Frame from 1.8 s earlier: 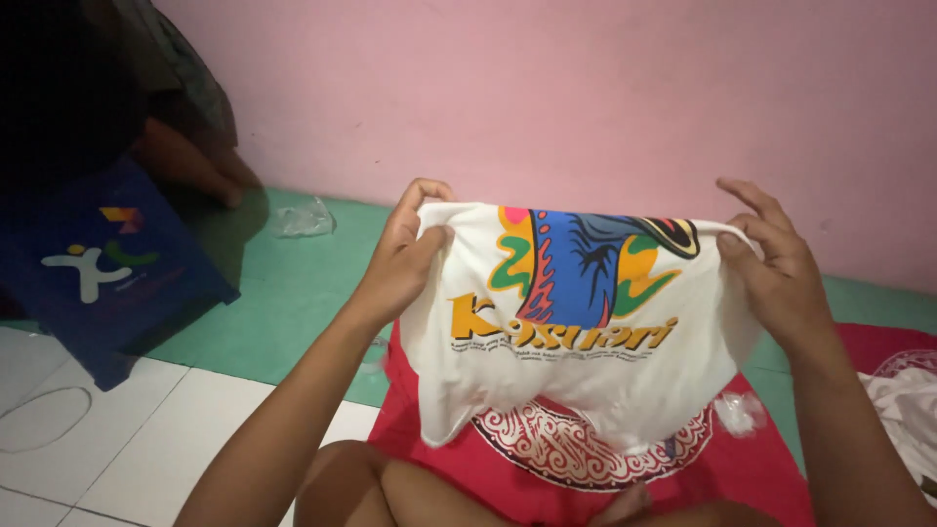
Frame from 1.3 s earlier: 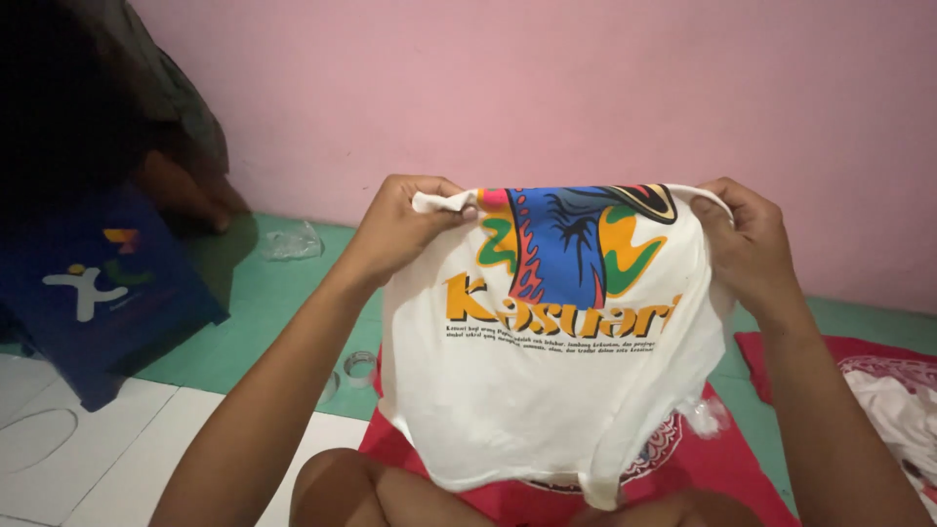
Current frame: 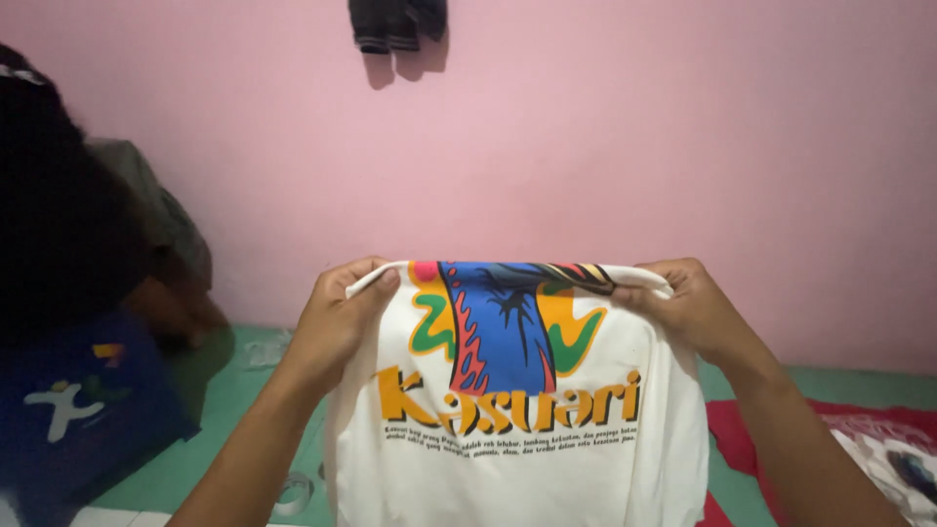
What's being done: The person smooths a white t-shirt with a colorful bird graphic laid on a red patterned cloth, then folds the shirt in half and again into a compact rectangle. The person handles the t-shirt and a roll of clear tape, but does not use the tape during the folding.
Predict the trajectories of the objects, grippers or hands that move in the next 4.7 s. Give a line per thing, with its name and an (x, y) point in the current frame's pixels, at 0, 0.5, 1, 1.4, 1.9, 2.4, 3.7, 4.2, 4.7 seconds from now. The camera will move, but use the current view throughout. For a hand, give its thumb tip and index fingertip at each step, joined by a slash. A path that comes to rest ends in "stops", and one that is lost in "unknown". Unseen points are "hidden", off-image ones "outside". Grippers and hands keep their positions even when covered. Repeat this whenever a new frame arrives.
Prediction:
white t-shirt with bird graphic: (512, 373) (516, 357) (524, 258) (497, 318) (490, 445) (495, 440) (559, 371) (567, 380) (571, 384)
left hand: (404, 273)/(417, 286) (406, 251)/(413, 263) (428, 234)/(440, 241) (432, 289)/(436, 285) (426, 497)/(427, 502) (466, 467)/(474, 478) (414, 385)/(404, 370) (424, 385)/(408, 376) (420, 382)/(411, 374)
right hand: (603, 293)/(622, 314) (595, 264)/(602, 299) (594, 225)/(602, 255) (572, 290)/(568, 294) outside outside/(482, 492) (555, 372)/(586, 358) (556, 382)/(580, 375) (485, 391)/(494, 382)

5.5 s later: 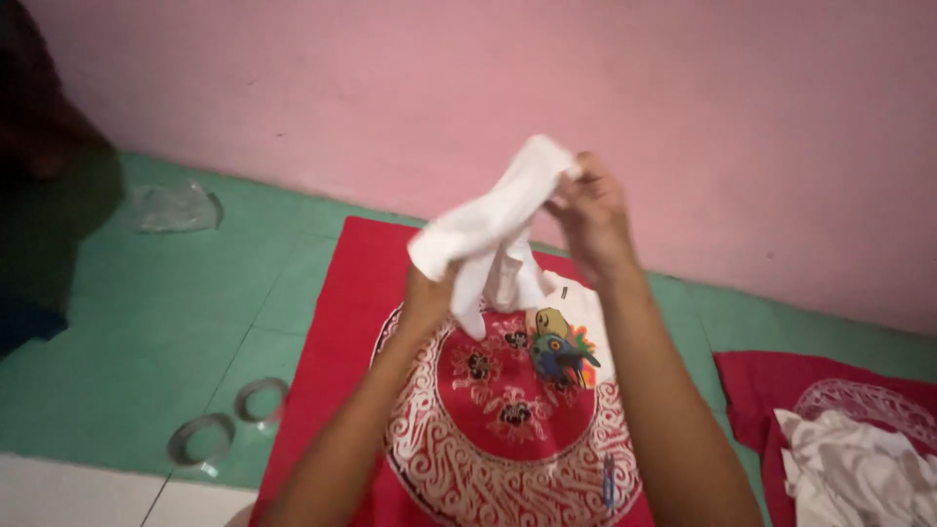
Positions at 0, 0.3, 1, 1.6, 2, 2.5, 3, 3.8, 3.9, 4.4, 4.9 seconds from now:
white t-shirt with bird graphic: (490, 234) (495, 317) (504, 402) (481, 436) (478, 415) stops
small blue cutter: (608, 483) (608, 483) (608, 483) (608, 483) (608, 483) (613, 465) (657, 476) (726, 492) stops
crumpled clear plastic wad: (681, 448) (681, 448) (681, 448) (681, 448) (681, 448) (681, 448) (681, 448) (673, 434) (692, 436) (601, 402) (258, 339)
left hand: (467, 259)/(453, 228) (438, 227)/(448, 223) (426, 274)/(442, 272) (404, 409)/(386, 397) (445, 464)/(438, 417) (448, 459)/(433, 409) (447, 458)/(431, 409) (443, 457)/(429, 407) (442, 459)/(428, 409) (448, 462)/(433, 410) (459, 458)/(446, 407)
right hand: (558, 171)/(564, 179) (704, 193)/(699, 212) (560, 147)/(561, 132) (497, 497)/(496, 461) (490, 458)/(508, 421) (599, 465)/(624, 453) (722, 458)/(719, 464) (652, 440)/(662, 427) (694, 431)/(689, 429) (629, 409)/(630, 385) (275, 363)/(257, 358)

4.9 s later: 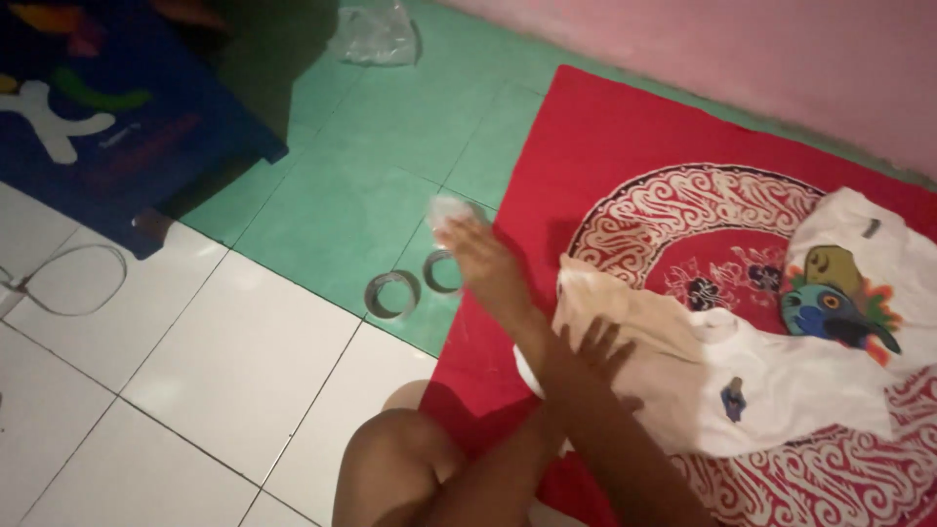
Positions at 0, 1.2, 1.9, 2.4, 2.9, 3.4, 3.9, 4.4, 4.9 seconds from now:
white t-shirt with bird graphic: (700, 373) (700, 373) (689, 374) (669, 387) (698, 515) outside outside outside outside
crumpled clear plastic wad: (448, 217) (412, 259) (413, 280) stops
left hand: (638, 403)/(634, 340) (631, 375)/(627, 345) (620, 365)/(623, 333) (591, 337)/(598, 325) (716, 445)/(744, 442) unknown
right hand: (462, 248)/(445, 238) (395, 293)/(407, 267) (607, 273)/(595, 244) (771, 384)/(780, 371) (700, 487)/(729, 445) (800, 457)/(798, 408) outside outside outside

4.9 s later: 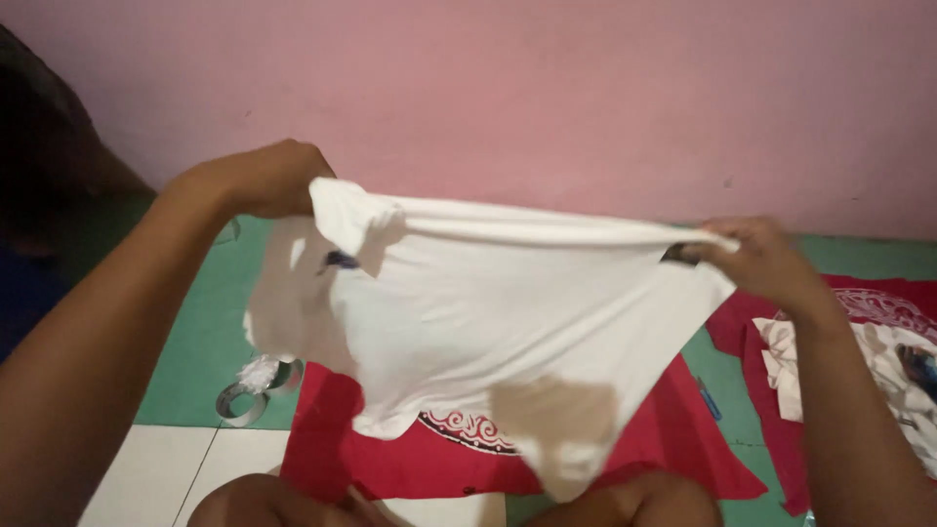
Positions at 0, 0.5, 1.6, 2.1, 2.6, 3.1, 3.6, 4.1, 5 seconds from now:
white t-shirt with bird graphic: (490, 315) (475, 194) (485, 342) (486, 345) (477, 343) (510, 302) (506, 297) (494, 283) (481, 303)
left hand: (321, 218)/(312, 226) (308, 116)/(323, 86) (340, 394)/(347, 401) (359, 380)/(355, 390) (335, 362)/(333, 365) (264, 242)/(265, 246) (212, 181)/(208, 195) (289, 197)/(287, 179) (315, 322)/(322, 317)
right hand: (685, 247)/(677, 252) (659, 131)/(669, 123) (619, 422)/(635, 429) (611, 425)/(632, 428) (627, 406)/(646, 411) (762, 294)/(777, 283) (834, 229)/(823, 231) (747, 221)/(749, 209) (673, 354)/(668, 342)

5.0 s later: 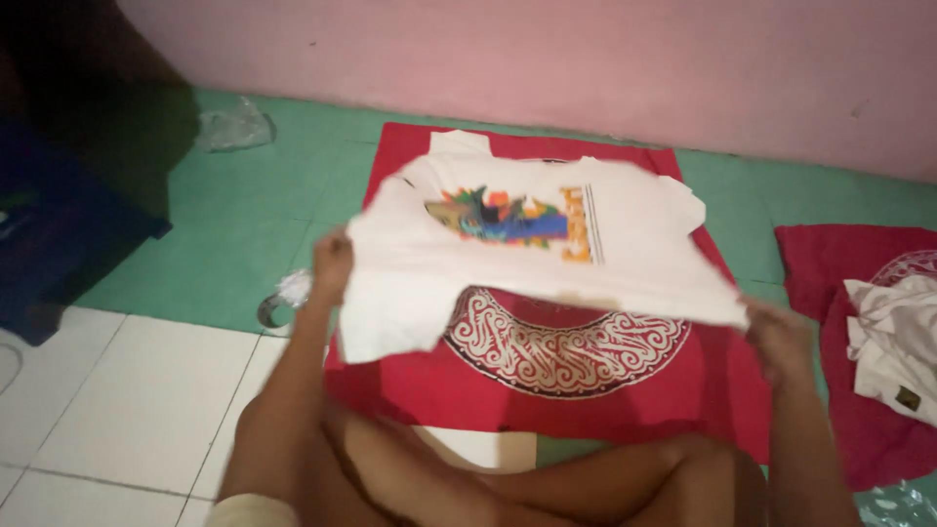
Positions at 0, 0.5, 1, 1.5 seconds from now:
white t-shirt with bird graphic: (530, 234) (528, 279) (527, 279) (528, 246)
left hand: (349, 239)/(356, 234) (374, 318)/(366, 326) (378, 362)/(369, 353) (397, 234)/(397, 234)
right hand: (746, 314)/(742, 299) (695, 382)/(685, 380) (691, 389)/(697, 388) (702, 289)/(701, 284)

